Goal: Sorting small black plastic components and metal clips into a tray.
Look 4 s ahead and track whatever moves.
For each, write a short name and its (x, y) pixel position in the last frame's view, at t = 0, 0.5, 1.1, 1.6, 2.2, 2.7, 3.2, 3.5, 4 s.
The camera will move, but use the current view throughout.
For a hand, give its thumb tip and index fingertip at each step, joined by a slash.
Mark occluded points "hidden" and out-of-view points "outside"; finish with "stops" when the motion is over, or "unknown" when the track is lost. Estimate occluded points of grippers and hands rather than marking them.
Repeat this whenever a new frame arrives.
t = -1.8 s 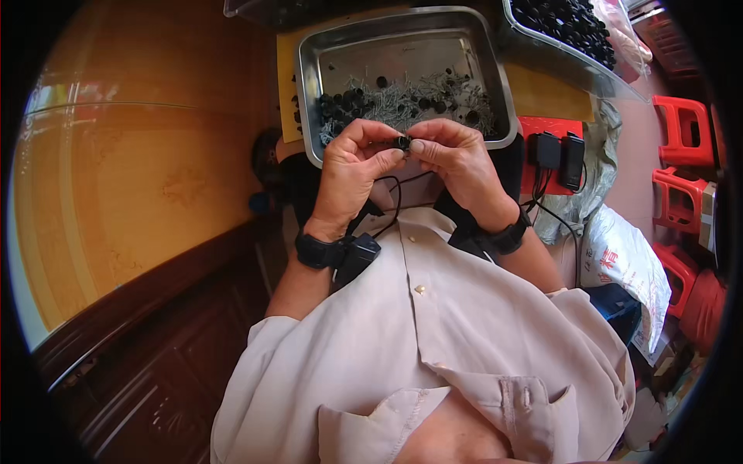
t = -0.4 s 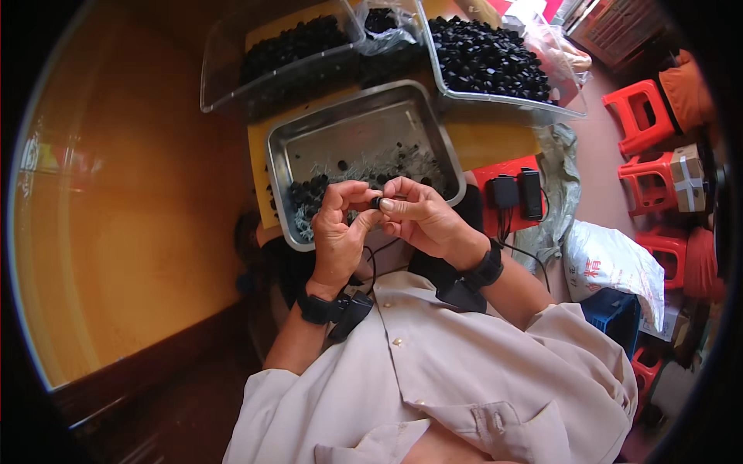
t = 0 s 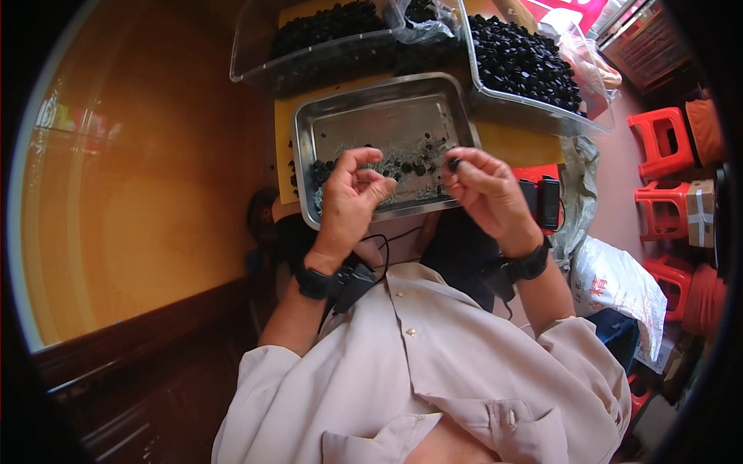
small black plastic insert: hidden hidden hidden hidden (346, 179) (351, 195) hidden hidden hidden
left hand: (393, 184)/(381, 158) (351, 145)/(346, 136) (355, 136)/(351, 131) (337, 163)/(338, 159) (352, 189)/(349, 174) (358, 203)/(355, 188) (336, 172)/(339, 167) (344, 168)/(344, 158) (351, 172)/(344, 161)
right hand: (463, 166)/(453, 154) (575, 64)/(573, 54) (397, 195)/(393, 187) (399, 180)/(392, 176) (383, 179)/(383, 177) (380, 199)/(372, 191) (416, 187)/(404, 183) (421, 191)/(410, 186) (406, 183)/(400, 178)

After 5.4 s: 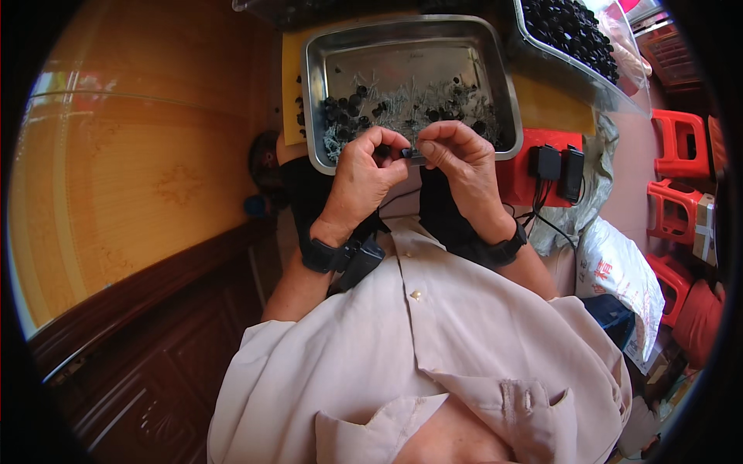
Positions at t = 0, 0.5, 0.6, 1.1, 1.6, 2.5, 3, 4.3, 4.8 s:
round black plastic cap: (383, 151) (386, 149) (386, 151) (382, 139) (390, 145) (394, 146) (396, 150) (407, 153) (412, 158)
small black plastic insert: (407, 152) (409, 150) (409, 152) (420, 138) (412, 146) (414, 147) hidden hidden hidden
left hand: (406, 164)/(405, 149) (411, 163)/(409, 146) (411, 164)/(409, 147) (402, 151)/(402, 129) (393, 151)/(397, 126) (384, 149)/(389, 135) (382, 150)/(387, 139) (409, 161)/(401, 134) (408, 164)/(412, 124)
right hand: (425, 144)/(423, 136) (419, 147)/(419, 138) (418, 148)/(419, 140) (433, 136)/(430, 132) (424, 147)/(421, 134) (420, 153)/(420, 141) (411, 159)/(410, 147) (422, 158)/(420, 149) (423, 164)/(423, 155)

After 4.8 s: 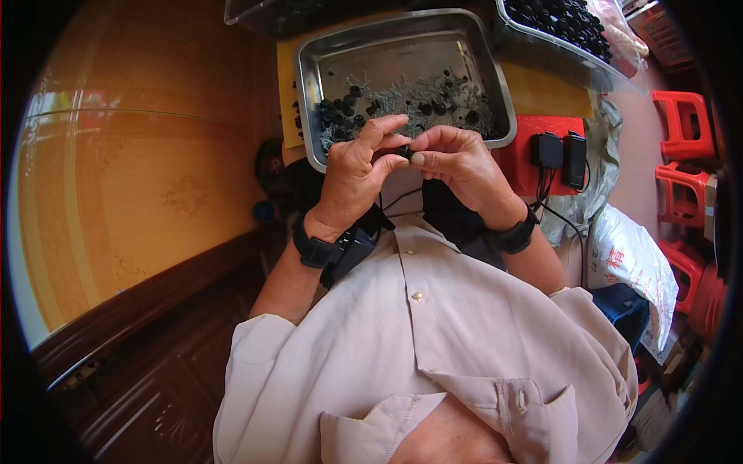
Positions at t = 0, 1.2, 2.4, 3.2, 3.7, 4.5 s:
round black plastic cap: (405, 152) (402, 154) (402, 142) (581, 24) hidden hidden
left hand: (402, 159)/(402, 119) (395, 162)/(398, 123) (395, 148)/(388, 118) (368, 114)/(363, 102) (373, 109)/(368, 108) (383, 146)/(380, 136)
right hand: (416, 157)/(416, 149) (418, 154)/(417, 147) (415, 143)/(419, 135) (582, 30)/(578, 16) (471, 105)/(461, 92) (431, 105)/(430, 102)

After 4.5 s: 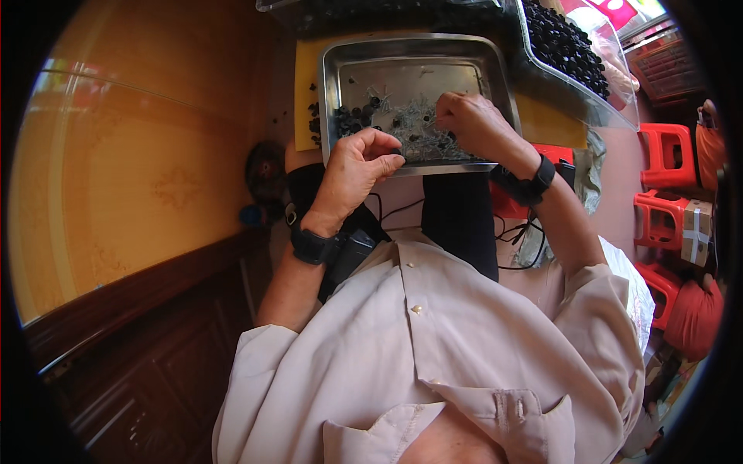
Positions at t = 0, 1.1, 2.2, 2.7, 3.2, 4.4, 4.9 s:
small black plastic insert: (396, 151) (427, 157) (462, 155) (511, 148) hidden hidden hidden
round black plastic cap: hidden hidden hidden hidden (460, 138) (417, 159) (418, 163)
left hand: (403, 158)/(400, 149) (430, 168)/(423, 152) (424, 167)/(415, 149) (458, 137)/(456, 123) (459, 144)/(461, 137) (409, 163)/(415, 150) (416, 172)/(416, 153)
right hand: (448, 125)/(446, 122) (440, 155)/(439, 151) (478, 151)/(472, 148) (520, 154)/(514, 141) (477, 147)/(475, 134) (437, 163)/(434, 152) (432, 167)/(431, 160)

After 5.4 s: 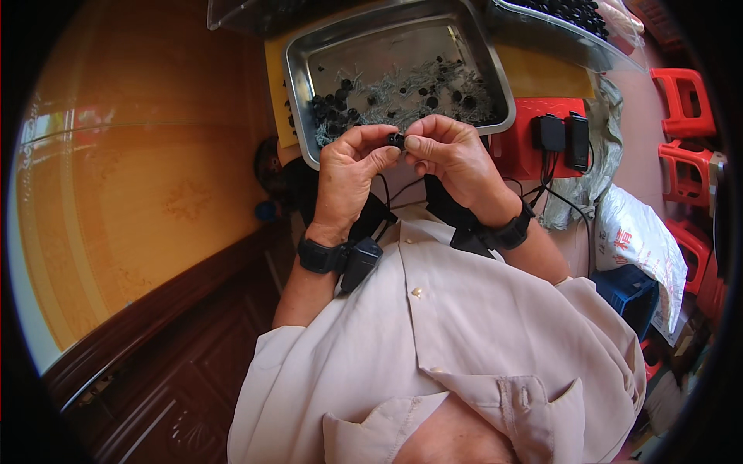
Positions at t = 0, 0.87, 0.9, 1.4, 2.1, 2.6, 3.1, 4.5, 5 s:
left hand: (397, 151)/(393, 132) (404, 155)/(404, 135) (404, 154)/(404, 135) (407, 149)/(407, 130) (367, 118)/(360, 104) (374, 109)/(365, 105) (386, 114)/(390, 109) (395, 137)/(394, 119) (403, 144)/(403, 129)
right hand: (412, 137)/(410, 138) (418, 142)/(418, 140) (418, 142)/(418, 140) (418, 135)/(422, 132) (490, 79)/(483, 67) (426, 112)/(425, 108) (428, 100)/(425, 89) (409, 127)/(409, 120) (415, 132)/(414, 127)

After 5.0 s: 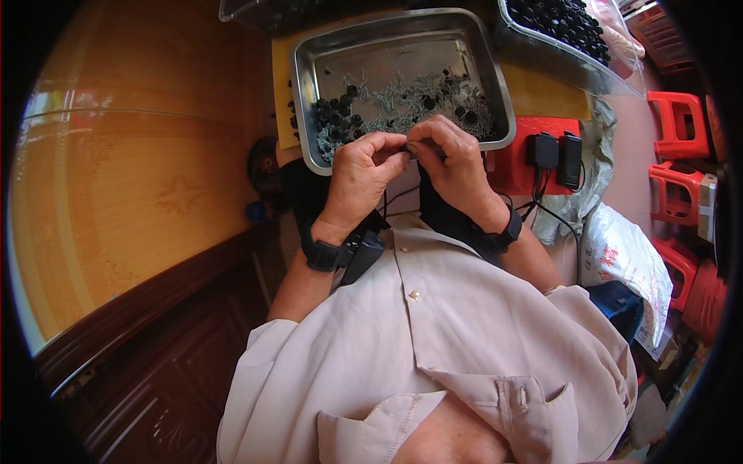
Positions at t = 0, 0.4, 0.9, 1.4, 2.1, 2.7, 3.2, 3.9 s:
small black plastic insert: (405, 148) (411, 143) (423, 139) (436, 135) hidden hidden hidden hidden
round black plastic cap: hidden hidden hidden hidden (405, 134) (393, 142) (395, 145) (399, 146)
left hand: (405, 154)/(406, 139) (410, 151)/(414, 139) (411, 157)/(415, 141) (355, 124)/(351, 112) (404, 142)/(399, 131) (381, 146)/(389, 130) (387, 150)/(394, 133) (404, 157)/(393, 130)
right hand: (418, 142)/(418, 137) (429, 143)/(430, 139) (429, 153)/(429, 145) (445, 128)/(439, 126) (422, 131)/(417, 122) (413, 144)/(409, 133) (411, 146)/(408, 136) (414, 145)/(414, 140)

